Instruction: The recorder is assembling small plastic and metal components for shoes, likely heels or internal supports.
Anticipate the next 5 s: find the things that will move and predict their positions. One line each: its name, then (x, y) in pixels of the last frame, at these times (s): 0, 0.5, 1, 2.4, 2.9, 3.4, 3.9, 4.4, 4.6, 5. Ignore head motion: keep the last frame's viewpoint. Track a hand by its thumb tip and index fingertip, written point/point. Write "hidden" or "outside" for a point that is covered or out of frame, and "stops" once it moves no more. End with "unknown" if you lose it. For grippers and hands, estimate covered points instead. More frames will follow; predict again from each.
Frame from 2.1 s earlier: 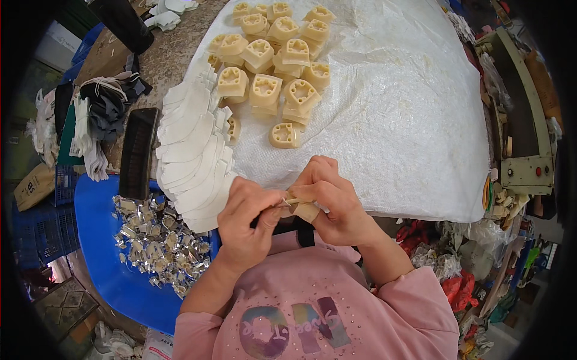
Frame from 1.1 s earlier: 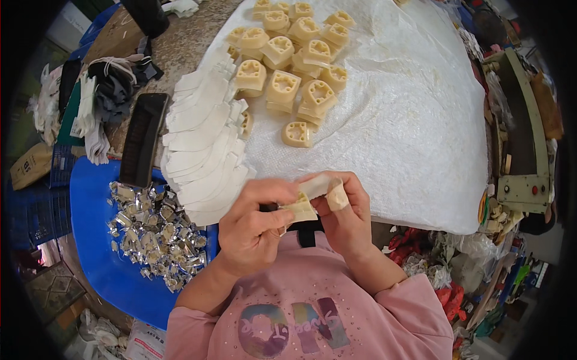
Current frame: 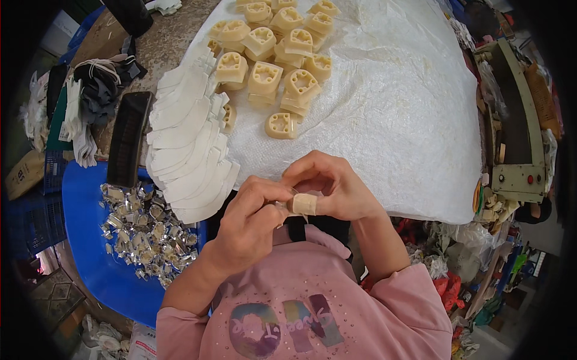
beige plastic shoe heel: (290, 206) (287, 187) (293, 192) (283, 200) (275, 187) (282, 185) (286, 194) (284, 195) (282, 185) (278, 183)
silver and white heel cover strip: (292, 203) (276, 181) (282, 189) (278, 191) (274, 175) (283, 173) (281, 205) (291, 203) (290, 193) (285, 188)
left hand: (279, 207)/(280, 214) (279, 188)/(276, 179) (289, 189)/(280, 182) (271, 201)/(269, 157) (268, 185)/(265, 144) (291, 203)/(269, 149) (282, 203)/(287, 170) (296, 200)/(275, 175) (294, 185)/(270, 167) (294, 181)/(265, 168)
right hand: (293, 207)/(284, 174) (293, 187)/(286, 171) (292, 186)/(298, 177) (278, 193)/(264, 182) (284, 188)/(267, 162) (287, 185)/(286, 168) (297, 179)/(295, 182) (304, 178)/(285, 172) (296, 166)/(281, 159) (292, 172)/(280, 159)

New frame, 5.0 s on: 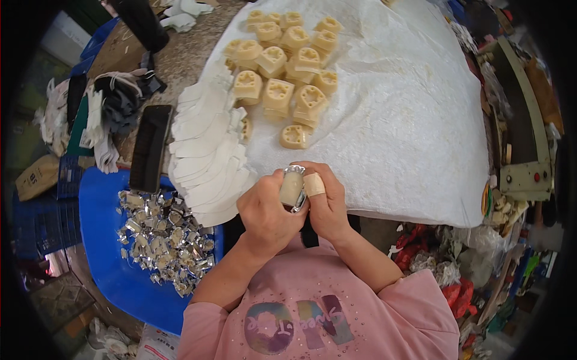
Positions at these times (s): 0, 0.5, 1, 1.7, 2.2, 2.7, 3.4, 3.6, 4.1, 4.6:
beige plastic shoe heel: (291, 189) (253, 191) (146, 231) hidden hidden hidden hidden hidden hidden hidden
silver and white heel cover strip: (298, 193) (261, 192) (146, 230) hidden hidden hidden hidden hidden hidden hidden
beige plastic shoe heel: (295, 137) (295, 137) (295, 137) (295, 137) (295, 137) (295, 137) (287, 135) (295, 140) (352, 159) (347, 174)
silver and white heel cover strip: hidden hidden (202, 123) (207, 98) (213, 154) (293, 116) (245, 166) (245, 168) (272, 164) (279, 168)
left hand: (306, 188)/(280, 175) (266, 195)/(235, 177) (154, 231)/(132, 225) (240, 176)/(231, 145) (194, 160)/(201, 146) (196, 164)/(194, 146) (234, 166)/(255, 152) (234, 167)/(253, 152) (261, 165)/(278, 150) (266, 166)/(285, 155)
right hand: (304, 179)/(293, 167) (269, 184)/(259, 168) (244, 136)/(229, 130) (266, 110)/(242, 97) (247, 180)/(239, 173) (326, 148)/(324, 140) (307, 157)/(296, 137) (313, 161)/(307, 145) (348, 169)/(347, 154) (341, 182)/(350, 163)

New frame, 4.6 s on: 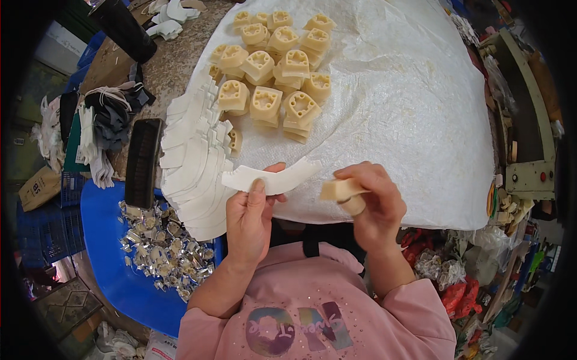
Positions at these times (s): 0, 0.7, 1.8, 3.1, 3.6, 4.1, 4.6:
beige plastic shoe heel: (341, 190) (302, 205) (297, 191) (275, 191) (307, 213) (304, 204) (308, 217)
silver and white heel cover strip: (270, 181) (269, 194) (292, 192) (292, 172) (319, 202) (307, 199) (310, 213)
left hand: (256, 181)/(277, 166) (268, 197)/(293, 180) (284, 200)/(289, 185) (270, 202)/(271, 200) (296, 221)/(300, 217) (290, 213)/(293, 212) (298, 224)/(294, 227)
right hand: (336, 195)/(345, 177) (308, 205)/(313, 195) (313, 207)/(309, 203) (310, 215)/(315, 197) (338, 207)/(322, 199) (322, 201)/(306, 194) (308, 221)/(297, 186)

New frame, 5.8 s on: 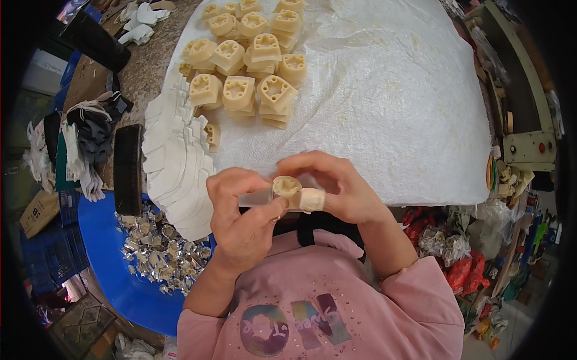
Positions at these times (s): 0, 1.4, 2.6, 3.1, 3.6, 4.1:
beige plastic shoe heel: (287, 191) (269, 200) (279, 202) (281, 204) (278, 196) (248, 199)
silver and white heel cover strip: (261, 197) (266, 188) (275, 214) (286, 215) (289, 203) (259, 197)
left hand: (287, 204)/(284, 202) (253, 192)/(253, 161) (275, 211)/(269, 178) (292, 215)/(269, 186) (292, 199)/(260, 190) (263, 202)/(230, 189)
right hand: (294, 200)/(281, 166) (277, 205)/(258, 182) (290, 173)/(284, 183) (299, 177)/(283, 185) (295, 181)/(272, 174) (269, 185)/(255, 164)

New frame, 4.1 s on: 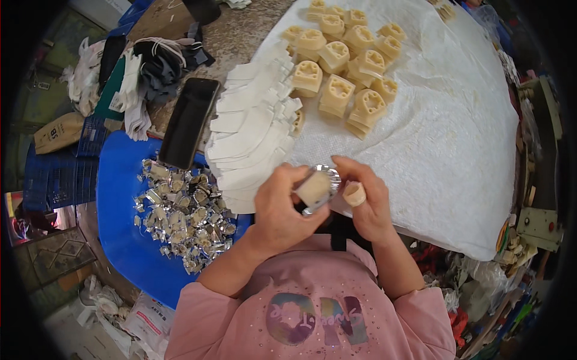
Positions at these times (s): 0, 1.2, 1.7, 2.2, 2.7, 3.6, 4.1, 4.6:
beige plastic shoe heel: (370, 104) (370, 104) (370, 104) (370, 104) (371, 108) (381, 100) (375, 174) (362, 190)
silver and white heel cover strip: hidden (234, 127) (335, 105) (314, 143) (331, 119) (341, 123) (335, 149) (328, 171)
left hand: (324, 197)/(305, 175) (292, 170)/(293, 143) (294, 182)/(299, 142) (297, 148)/(319, 132) (327, 128)/(338, 103) (337, 130)/(344, 109) (328, 158)/(338, 137) (329, 184)/(350, 160)
right hand: (342, 183)/(335, 159) (255, 121)/(250, 111) (440, 110)/(409, 91) (393, 139)/(392, 122) (385, 123)/(375, 100) (386, 112)/(385, 94) (374, 180)/(388, 158) (363, 188)/(380, 181)

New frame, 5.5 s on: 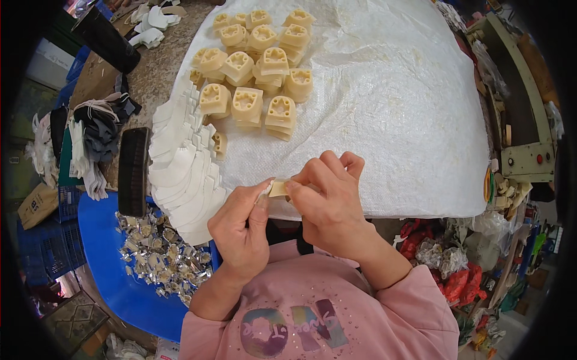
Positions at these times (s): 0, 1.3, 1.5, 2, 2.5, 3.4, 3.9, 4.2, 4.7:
beige plastic shoe heel: (280, 188) (275, 200) (255, 193) (295, 209) (281, 202) (284, 199) (294, 207) (290, 200) (280, 209)
silver and white heel cover strip: (270, 189) (271, 195) (275, 169) (302, 198) (289, 199) (272, 198) (282, 206) (265, 204) (276, 194)
left hand: (263, 198)/(268, 183) (271, 205)/(274, 206) (248, 204)/(250, 201) (283, 219)/(288, 219) (274, 212)/(272, 212) (283, 201)/(275, 193) (288, 204)/(282, 201) (289, 220)/(287, 212) (271, 207)/(268, 168)
right hand: (303, 205)/(296, 200) (287, 213)/(284, 199) (290, 219)/(295, 196) (320, 200)/(301, 194) (304, 201)/(292, 181) (288, 197)/(284, 184) (294, 204)/(297, 193) (298, 212)/(290, 169) (285, 217)/(281, 183)

